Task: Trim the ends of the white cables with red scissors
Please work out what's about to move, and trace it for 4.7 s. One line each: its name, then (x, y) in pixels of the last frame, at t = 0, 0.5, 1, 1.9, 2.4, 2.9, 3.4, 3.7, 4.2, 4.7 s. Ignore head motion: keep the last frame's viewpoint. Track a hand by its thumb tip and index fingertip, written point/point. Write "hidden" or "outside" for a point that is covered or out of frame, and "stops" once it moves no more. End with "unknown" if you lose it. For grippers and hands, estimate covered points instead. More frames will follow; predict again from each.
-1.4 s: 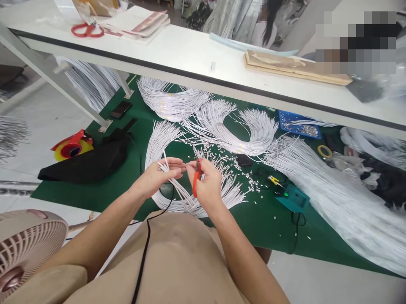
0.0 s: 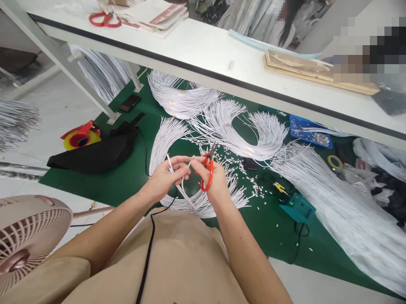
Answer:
red-handled scissors: (208, 167) (198, 176) (197, 177) (207, 173) (211, 168) (190, 184) (196, 185) (196, 187) (210, 169) (194, 179)
small bunch of white cables: (181, 187) (181, 189) (180, 189) (181, 189) (184, 188) (179, 179) (180, 186) (179, 180) (184, 192) (175, 194)
left hand: (190, 167)/(192, 161) (190, 167)/(190, 165) (191, 169)/(190, 167) (193, 171)/(192, 170) (190, 170)/(190, 166) (186, 171)/(185, 163) (188, 165)/(189, 168) (182, 160)/(183, 156) (192, 173)/(195, 173) (188, 171)/(187, 167)
right hand: (195, 160)/(192, 162) (193, 174)/(201, 182) (197, 174)/(199, 178) (195, 168)/(194, 171) (202, 159)/(200, 157) (183, 182)/(183, 183) (188, 179)/(187, 181) (188, 181)/(188, 185) (194, 163)/(190, 166) (192, 177)/(195, 182)

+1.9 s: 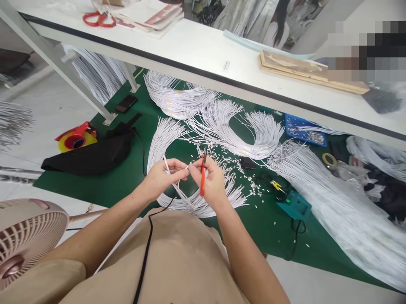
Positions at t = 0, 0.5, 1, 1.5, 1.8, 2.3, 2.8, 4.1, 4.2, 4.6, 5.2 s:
red-handled scissors: (204, 172) (208, 167) (187, 183) (193, 184) (193, 187) (207, 168) (192, 178) (190, 187) (194, 186) (179, 196) (188, 192)
small bunch of white cables: (178, 189) (181, 188) (176, 179) (178, 186) (176, 180) (181, 192) (173, 194) (162, 205) (162, 204) (163, 187) (171, 186)
left hand: (190, 171)/(189, 170) (187, 169)/(187, 166) (183, 171)/(183, 163) (185, 165)/(186, 168) (179, 160)/(180, 156) (189, 173)/(192, 173) (185, 171)/(184, 167) (178, 180)/(176, 177) (177, 177)/(174, 172) (169, 161)/(169, 157) (172, 168)/(173, 161)
right hand: (192, 168)/(191, 170) (199, 159)/(197, 156) (181, 182)/(181, 183) (186, 178)/(185, 180) (185, 181)/(186, 184) (191, 162)/(187, 165) (189, 177)/(193, 181) (177, 180)/(179, 183) (182, 175)/(181, 182) (169, 195)/(172, 193) (180, 185)/(180, 186)

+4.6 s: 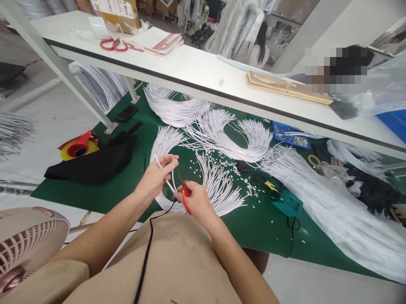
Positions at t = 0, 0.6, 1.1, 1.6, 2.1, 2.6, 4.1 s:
red-handled scissors: (185, 194) (193, 189) (201, 171) (193, 181) (192, 182) (209, 177) (191, 184)
small bunch of white cables: (172, 186) (178, 184) (180, 194) (177, 194) (175, 193) (176, 194) (179, 189)
left hand: (178, 161)/(177, 159) (179, 168)/(179, 162) (189, 177)/(187, 167) (186, 175)/(185, 171) (182, 172)/(185, 172) (186, 173)/(189, 177) (183, 175)/(183, 165)
right hand: (177, 193)/(179, 192) (186, 183)/(186, 185) (186, 168)/(185, 170) (194, 179)/(197, 184) (192, 179)/(196, 183) (195, 173)/(193, 173) (187, 175)/(184, 180)

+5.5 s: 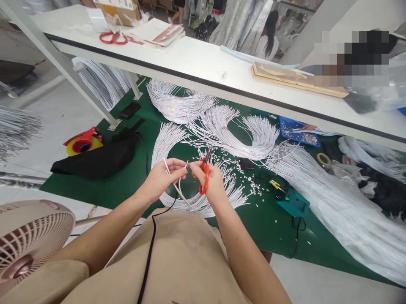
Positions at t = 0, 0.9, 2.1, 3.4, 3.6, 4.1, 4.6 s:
red-handled scissors: (205, 172) (198, 180) (208, 174) (208, 177) (203, 182) (207, 179) (186, 186)
small bunch of white cables: (179, 189) (177, 191) (179, 193) (181, 193) (179, 192) (178, 184) (173, 175)
left hand: (188, 170)/(187, 167) (186, 167)/(187, 168) (192, 174)/(191, 172) (191, 177)/(191, 174) (190, 174)/(186, 171) (177, 158)/(180, 159) (160, 151)/(166, 152)
right hand: (191, 165)/(188, 166) (192, 175)/(194, 179) (195, 170)/(190, 167) (194, 171)/(193, 173) (192, 175)/(191, 178) (198, 169)/(198, 164) (187, 183)/(187, 188)

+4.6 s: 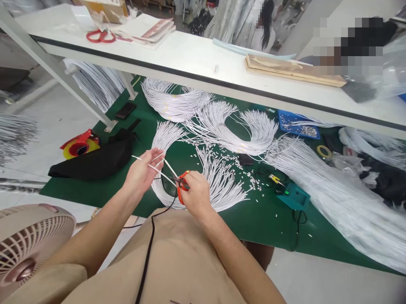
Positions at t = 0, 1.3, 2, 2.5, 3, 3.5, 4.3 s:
red-handled scissors: (181, 184) (199, 175) (193, 178) (192, 179) (206, 173) (205, 175) (195, 167)
small bunch of white cables: (167, 174) (176, 188) (177, 191) (174, 190) (176, 190) (176, 190) (176, 184)
left hand: (153, 150)/(160, 151) (184, 168)/(185, 165) (185, 169)/(185, 170) (181, 169)/(184, 170) (187, 173)/(186, 181) (185, 171)/(184, 173) (181, 169)/(182, 158)
right hand: (182, 181)/(183, 186) (190, 167)/(190, 168) (188, 175)/(195, 184) (188, 176)/(195, 184) (190, 170)/(186, 168) (193, 165)/(192, 170) (183, 162)/(183, 165)

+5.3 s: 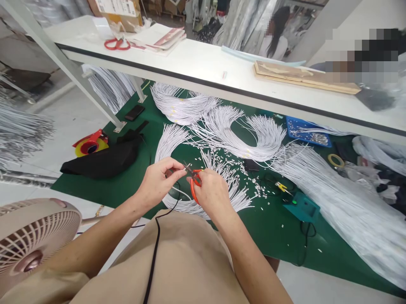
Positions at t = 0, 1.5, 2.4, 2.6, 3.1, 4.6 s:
red-handled scissors: (193, 180) (209, 175) (219, 199) (226, 229) (251, 245) (252, 245)
small bunch of white cables: (176, 188) (178, 192) (186, 186) (201, 177) hidden hidden
right hand: (192, 178)/(197, 183) (193, 171)/(194, 174) (213, 189)/(209, 191) (222, 221)/(221, 226) (253, 245)/(252, 249) (256, 245)/(253, 250)

